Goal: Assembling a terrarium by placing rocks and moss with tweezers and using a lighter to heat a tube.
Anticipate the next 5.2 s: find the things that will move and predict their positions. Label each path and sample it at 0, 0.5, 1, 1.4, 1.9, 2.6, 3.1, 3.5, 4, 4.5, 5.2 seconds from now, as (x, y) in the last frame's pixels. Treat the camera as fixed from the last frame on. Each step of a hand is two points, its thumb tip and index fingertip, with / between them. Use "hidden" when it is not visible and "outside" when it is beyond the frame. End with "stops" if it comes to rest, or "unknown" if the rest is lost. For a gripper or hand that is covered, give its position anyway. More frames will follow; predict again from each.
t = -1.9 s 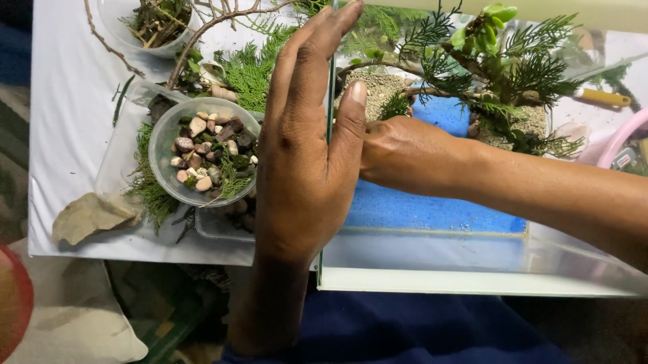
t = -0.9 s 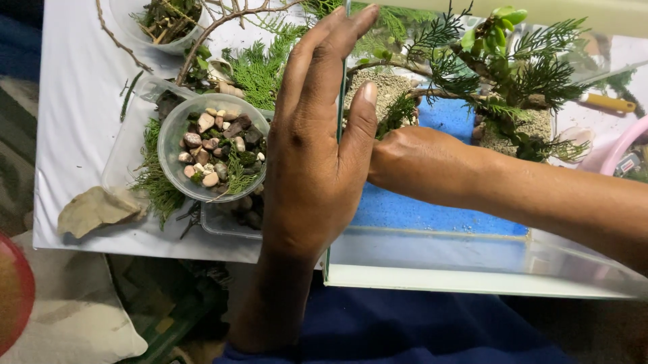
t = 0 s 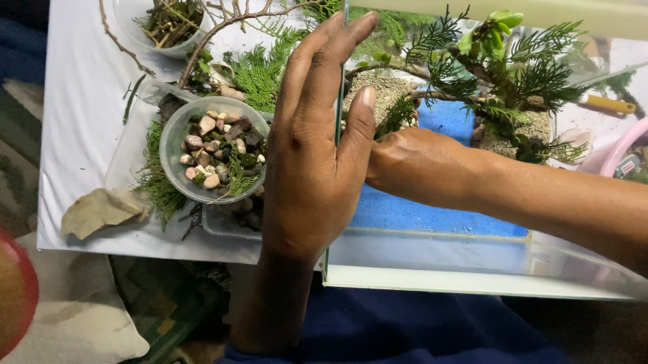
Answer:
right hand: (382, 167)/(373, 172) (381, 166)/(369, 174) (383, 170)/(375, 176) (390, 171)/(385, 184) (391, 179)/(376, 183) (387, 179)/(378, 183) (387, 180)/(369, 178) (382, 179)/(372, 178) (384, 176)/(381, 177) (382, 177)/(381, 182) (393, 167)/(391, 181)

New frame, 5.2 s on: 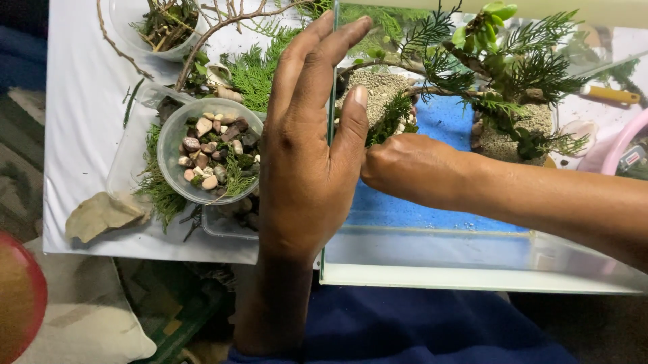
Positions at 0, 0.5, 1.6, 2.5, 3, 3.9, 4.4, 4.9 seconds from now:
round clear plastic cup of pebbles: (212, 152) (212, 152) (212, 152) (216, 157) (203, 165) (219, 194) (467, 178) (481, 172)
metal tweezers: hidden hidden (501, 152) (595, 151) (591, 151) (583, 148) (613, 133) (554, 157)
left hand: (351, 91)/(361, 26) (354, 90)/(364, 28) (345, 113)/(338, 42) (189, 172)/(164, 157) (153, 158)/(155, 128) (156, 166)/(196, 118) (445, 113)/(463, 61) (476, 116)/(497, 71)
right hand: (392, 164)/(391, 178) (386, 166)/(387, 177) (517, 150)/(532, 153) (605, 166)/(599, 142) (604, 166)/(598, 142) (607, 158)/(598, 144) (638, 145)/(623, 114) (600, 186)/(576, 140)

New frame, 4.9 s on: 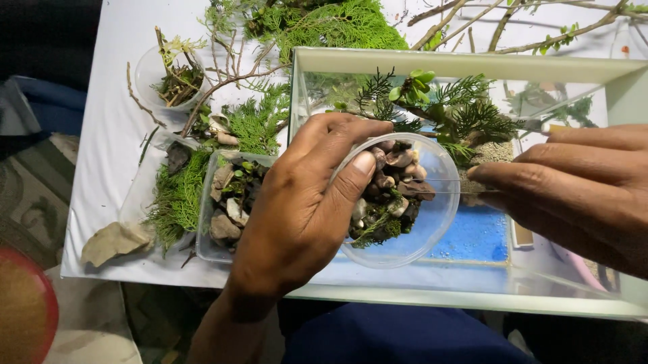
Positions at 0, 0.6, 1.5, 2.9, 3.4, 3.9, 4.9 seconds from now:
round clear plastic cup of pebbles: (391, 199) (389, 197) (390, 198) (391, 194) (390, 197) (391, 196) (250, 192)
metal tweezers: (466, 187) (482, 173) (485, 173) (454, 153) (457, 162) (445, 154) (571, 120)
small dark green moss clump: hidden hidden hidden hidden (396, 145) (397, 143) (496, 129)
left hand: (365, 158)/(392, 124) (359, 153)/(385, 124) (359, 153)/(384, 125) (355, 149)/(378, 118) (361, 152)/(383, 120) (363, 152)/(383, 119) (187, 154)/(219, 82)
right hand: (502, 211)/(480, 173) (507, 188)/(489, 165) (518, 200)/(502, 171) (481, 184)/(465, 156) (488, 199)/(470, 154) (486, 185)/(457, 145) (579, 87)/(561, 72)

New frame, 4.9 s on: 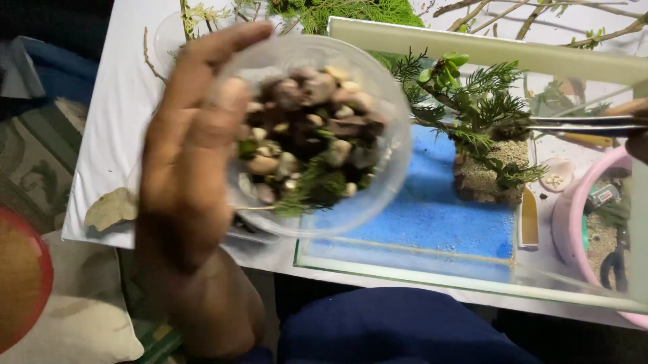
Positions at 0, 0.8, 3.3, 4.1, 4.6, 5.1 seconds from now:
round clear plastic cup of pebbles: (307, 134) (168, 160) (177, 162) stops
metal tweezers: (587, 125) (528, 135) (527, 123) (530, 171) (517, 170) (506, 180)
small dark green moss clump: (511, 128) (461, 134) (478, 123) (482, 183) (477, 175) (469, 176)
left hand: (234, 98)/(264, 35) (130, 164)/(128, 148) unknown
right hand: (599, 93)/(582, 76) (559, 145)/(548, 120) (541, 135)/(550, 109) (557, 177)/(555, 153) (543, 179)/(537, 154) (556, 197)/(527, 165)

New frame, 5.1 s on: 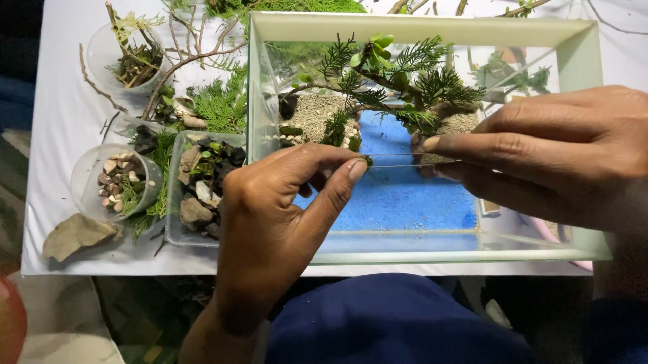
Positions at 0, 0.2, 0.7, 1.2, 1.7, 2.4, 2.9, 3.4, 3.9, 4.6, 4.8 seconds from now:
metal tweezers: (415, 160) (417, 162) (411, 168) (411, 170) (404, 171) (406, 169) (377, 148) hidden hidden hidden hidden
small dark green moss clump: (366, 161) (367, 162) (368, 167) (359, 164) (359, 164) (362, 160) (339, 142) hidden hidden hidden hidden
left hand: (356, 166)/(360, 165) (358, 163)/(358, 163) (358, 164)/(358, 169) (351, 156)/(354, 165) (355, 157)/(357, 169) (349, 161)/(359, 158) (270, 227)/(279, 202) (287, 274)/(280, 253) (278, 283)/(275, 246) (275, 280)/(283, 249) (271, 279)/(282, 249)
right hand: (460, 170)/(430, 143) (461, 177)/(431, 143) (449, 179)/(421, 152) (454, 194)/(432, 158) (441, 197)/(414, 160) (455, 201)/(421, 158) (431, 182)/(390, 142) (336, 146)/(342, 143) (323, 133)/(327, 139) (344, 125)/(331, 128) (341, 126)/(332, 129)

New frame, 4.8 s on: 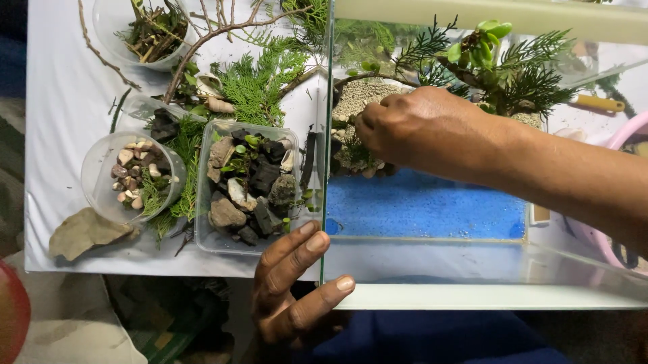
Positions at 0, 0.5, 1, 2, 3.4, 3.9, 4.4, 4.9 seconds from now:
right hand: (392, 126)/(381, 129) (377, 131)/(376, 127) (374, 124)/(369, 126) (380, 124)/(375, 127) (373, 131)/(374, 131) (370, 125)/(373, 127) (385, 122)/(379, 126) (377, 126)/(375, 128)

